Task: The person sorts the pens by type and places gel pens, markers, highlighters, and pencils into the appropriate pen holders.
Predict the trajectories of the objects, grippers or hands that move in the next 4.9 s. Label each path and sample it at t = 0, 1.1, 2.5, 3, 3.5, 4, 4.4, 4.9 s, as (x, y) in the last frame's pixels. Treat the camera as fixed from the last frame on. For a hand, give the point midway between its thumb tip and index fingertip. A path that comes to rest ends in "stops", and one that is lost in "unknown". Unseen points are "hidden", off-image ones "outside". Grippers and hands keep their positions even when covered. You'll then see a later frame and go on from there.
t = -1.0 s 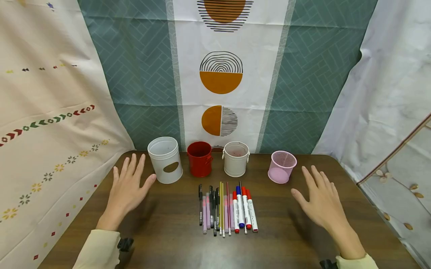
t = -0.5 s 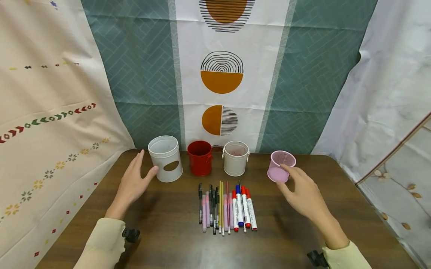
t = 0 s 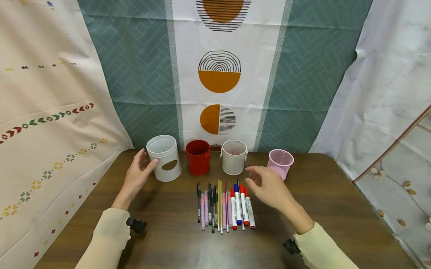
black gel pen: (199, 203) (199, 203) (191, 201) (186, 188) (186, 166) (175, 135) (167, 130) (162, 135)
right hand: (245, 177) (204, 190) (190, 206) (186, 193) (186, 173) (174, 142) (166, 135) (162, 140)

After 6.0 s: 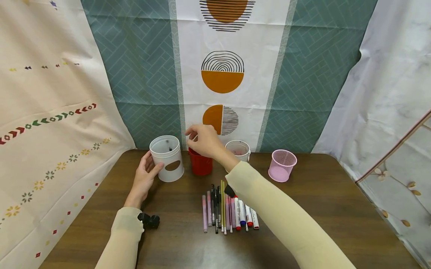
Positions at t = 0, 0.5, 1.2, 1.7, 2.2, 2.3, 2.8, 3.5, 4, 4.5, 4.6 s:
black gel pen: (213, 205) (213, 205) (213, 205) (211, 204) (211, 204) (211, 204) (207, 196) (203, 172) (200, 151) (181, 130) (178, 127)
pink highlighter: (205, 214) (205, 214) (205, 214) (203, 214) (196, 215) stops
right hand: (185, 138) (206, 172) (209, 199) (210, 202) (209, 203) (208, 203) (206, 199) (203, 175) (198, 154) (180, 132) (176, 130)

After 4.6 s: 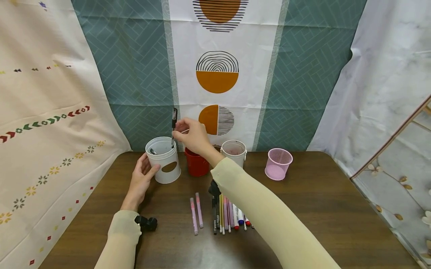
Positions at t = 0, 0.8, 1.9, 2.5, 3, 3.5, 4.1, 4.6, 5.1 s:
black gel pen: (174, 128) (163, 138) (169, 148) stops
black gel pen: (215, 212) (215, 212) (215, 212) (215, 212) (215, 212) (215, 212) (212, 212) (207, 202) (200, 172)
right hand: (172, 131) (161, 141) (192, 148) (210, 173) (212, 196) (213, 204) (209, 207) (203, 198) (199, 170)

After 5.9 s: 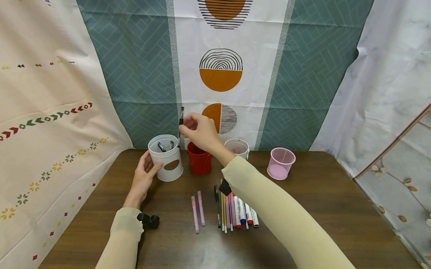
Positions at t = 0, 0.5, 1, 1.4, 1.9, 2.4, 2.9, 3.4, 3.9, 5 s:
black gel pen: (181, 126) (170, 127) (169, 138) (169, 145) hidden hidden hidden hidden hidden hidden
black gel pen: (218, 206) (218, 206) (218, 206) (218, 206) (218, 206) (218, 206) (218, 206) (218, 206) (216, 207) (209, 192)
right hand: (179, 126) (169, 126) (167, 139) (168, 143) (180, 143) (205, 157) (215, 178) (214, 194) (215, 203) (207, 188)

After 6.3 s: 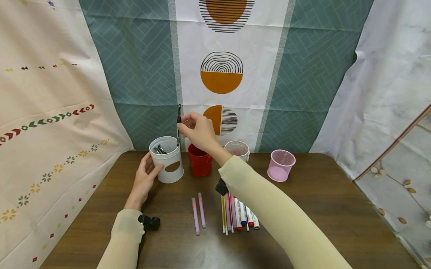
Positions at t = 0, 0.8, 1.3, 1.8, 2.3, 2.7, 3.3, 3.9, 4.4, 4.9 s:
black gel pen: (178, 126) (170, 138) hidden hidden hidden hidden hidden hidden hidden hidden
right hand: (177, 124) (168, 137) (170, 140) (185, 133) (201, 133) (217, 139) (228, 149) (235, 159) (240, 165) (242, 167)

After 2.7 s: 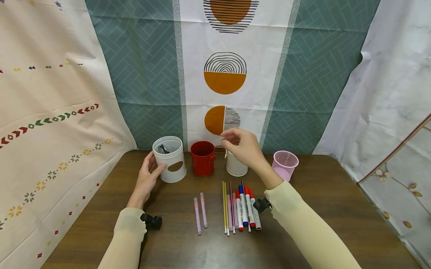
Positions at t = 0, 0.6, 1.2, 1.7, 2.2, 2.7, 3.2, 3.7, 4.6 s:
left hand: (157, 158) (156, 157) (151, 150) (158, 142) (183, 148) (194, 154) stops
right hand: (220, 139) (231, 149) (238, 160) (243, 166) (244, 168) (247, 169) (246, 172) (241, 178) (199, 203)

